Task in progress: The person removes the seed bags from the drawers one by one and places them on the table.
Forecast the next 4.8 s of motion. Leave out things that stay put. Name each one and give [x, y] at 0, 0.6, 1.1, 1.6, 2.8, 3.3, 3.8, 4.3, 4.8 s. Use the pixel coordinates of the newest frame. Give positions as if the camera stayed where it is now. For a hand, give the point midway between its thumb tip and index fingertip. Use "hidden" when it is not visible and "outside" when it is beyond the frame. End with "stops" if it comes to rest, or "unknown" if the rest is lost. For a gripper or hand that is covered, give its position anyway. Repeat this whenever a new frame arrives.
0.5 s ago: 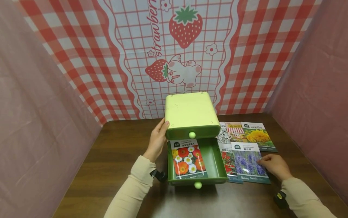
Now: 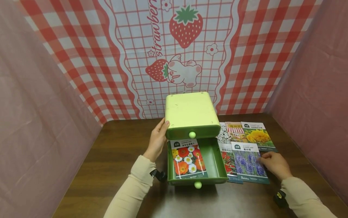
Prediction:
right hand: [263, 158] [244, 140] [208, 148] [196, 154] [193, 155] [199, 147] [199, 151] [200, 153] [206, 150]

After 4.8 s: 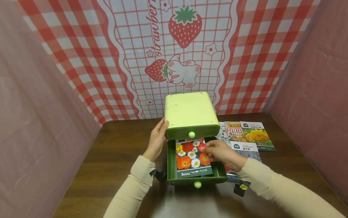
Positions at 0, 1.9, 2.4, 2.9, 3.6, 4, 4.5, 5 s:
red and white poppy seed bag: [193, 156] [268, 156] [274, 162] [271, 162] stops
right hand: [205, 150] [280, 154] [287, 159] [282, 162] [281, 163] [282, 156] [250, 144] [218, 164]

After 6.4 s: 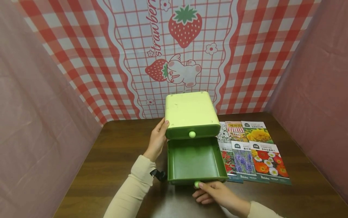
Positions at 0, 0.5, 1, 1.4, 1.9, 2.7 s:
green drawer with round knob: [196, 162] [196, 159] [195, 152] [194, 149] [193, 145] hidden
right hand: [199, 186] [198, 180] [196, 164] [194, 156] [193, 147] unknown

